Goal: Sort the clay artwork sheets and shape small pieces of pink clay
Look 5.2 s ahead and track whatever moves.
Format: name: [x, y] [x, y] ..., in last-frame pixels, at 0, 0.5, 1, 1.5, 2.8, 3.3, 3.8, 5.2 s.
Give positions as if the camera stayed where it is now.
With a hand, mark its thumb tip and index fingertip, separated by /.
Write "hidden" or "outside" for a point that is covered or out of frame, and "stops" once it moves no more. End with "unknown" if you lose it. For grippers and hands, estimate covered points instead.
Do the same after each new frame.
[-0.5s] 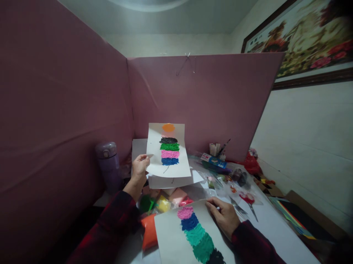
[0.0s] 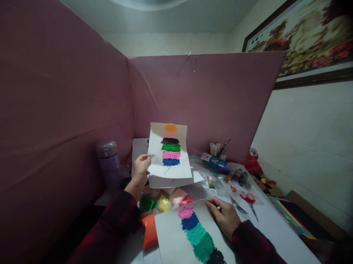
clay artwork sheet with orange top: [170, 150] [173, 168] [173, 168] [173, 168] [173, 168] [173, 168] [178, 171] [155, 161]
clay artwork sheet with dark blue and green stripes: [141, 147] [141, 147] [141, 147] [145, 148] [144, 143] [146, 153] [143, 137] [143, 137]
left hand: [152, 158]/[151, 157] [139, 163]/[137, 163] [139, 160]/[136, 160] [137, 159]/[136, 158] [131, 163]/[129, 154] [138, 165]/[139, 166] [161, 170]/[158, 175] [133, 159]/[135, 159]

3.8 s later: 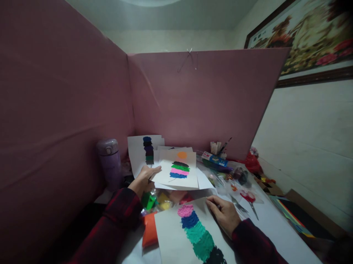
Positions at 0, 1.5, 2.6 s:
clay artwork sheet with orange top: [179, 169] [155, 158] [164, 153]
left hand: [162, 169]/[158, 173] [133, 158]/[135, 157] [149, 161]/[145, 165]
right hand: [208, 201]/[206, 206] [210, 197]/[207, 199] [177, 163]/[177, 161]

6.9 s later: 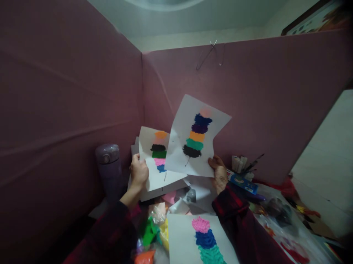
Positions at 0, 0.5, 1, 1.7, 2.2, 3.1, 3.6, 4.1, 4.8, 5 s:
clay artwork sheet with orange top: [158, 156] [137, 156] [138, 153] hidden hidden hidden hidden hidden hidden hidden
clay artwork sheet with peach, navy, orange and teal stripes: [197, 136] [168, 173] [165, 173] [162, 169] [163, 163] [160, 165] stops
clay artwork sheet with pink top and purple base: [203, 241] [203, 241] [203, 241] [203, 241] [203, 241] [203, 241] [203, 241] outside outside outside
left hand: [144, 160]/[142, 155] [144, 165]/[146, 168] [146, 166]/[148, 160] [143, 164]/[142, 161] [140, 163]/[142, 154] [158, 164]/[153, 170] [187, 246]/[186, 236] [185, 250]/[188, 250] [201, 256]/[199, 252] [207, 243]/[203, 241]
right hand: [208, 159]/[209, 154] [189, 175]/[189, 170] [186, 175]/[186, 172] [185, 178]/[184, 172] [185, 177]/[184, 169] [191, 162]/[188, 161] [220, 209]/[222, 216] [228, 238]/[228, 238] [256, 230]/[253, 221] [251, 234]/[242, 218]

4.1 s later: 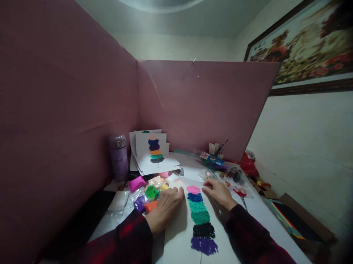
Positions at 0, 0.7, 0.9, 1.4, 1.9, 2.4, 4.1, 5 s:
clay artwork sheet with pink top and purple base: [201, 223] [200, 212] [203, 203] [199, 205] [198, 210] [196, 215] [195, 223] [193, 209]
left hand: [178, 195]/[180, 197] [187, 188]/[186, 191] [190, 181]/[188, 184] [182, 180]/[180, 187] [183, 184]/[181, 190] [186, 188]/[185, 191] [200, 203]/[201, 201] [206, 195]/[197, 188]
right hand: [204, 188]/[204, 189] [216, 176]/[216, 175] [214, 178]/[211, 174] [209, 186]/[206, 184] [209, 185]/[204, 184] [204, 191]/[202, 190] unknown

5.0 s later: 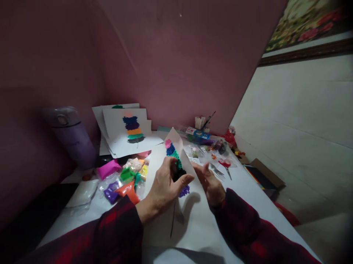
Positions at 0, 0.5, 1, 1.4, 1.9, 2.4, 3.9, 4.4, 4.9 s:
clay artwork sheet with pink top and purple base: [175, 191] [167, 181] [175, 181] [171, 171] [133, 129] [133, 131] [128, 130] stops
small clear bag of gray clay: hidden hidden hidden hidden [164, 151] hidden [166, 170] hidden hidden
left hand: [190, 173]/[180, 166] [174, 165]/[176, 160] [159, 158]/[161, 151] [153, 149]/[153, 144] [102, 126]/[106, 120] [101, 129]/[103, 121] [95, 127]/[94, 118] stops
right hand: [206, 159]/[184, 167] [195, 191]/[176, 171] [207, 157]/[201, 155] [202, 156]/[199, 155] [221, 231]/[215, 231] [189, 172]/[188, 167] [167, 169]/[164, 168] [142, 173]/[140, 169] [142, 170]/[138, 170]

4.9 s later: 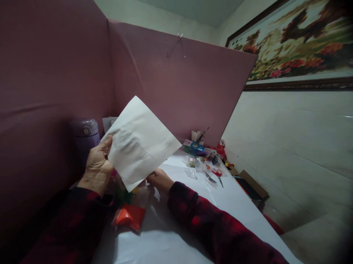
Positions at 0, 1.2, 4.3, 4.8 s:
clay artwork sheet with pink top and purple base: [140, 143] [183, 217] stops
small clear bag of gray clay: hidden [223, 159] [193, 177] [178, 166]
left hand: [114, 138]/[117, 132] [170, 177]/[166, 180] unknown
right hand: [148, 178]/[144, 177] [219, 164]/[218, 163] [190, 179]/[185, 180] [183, 171]/[180, 171]

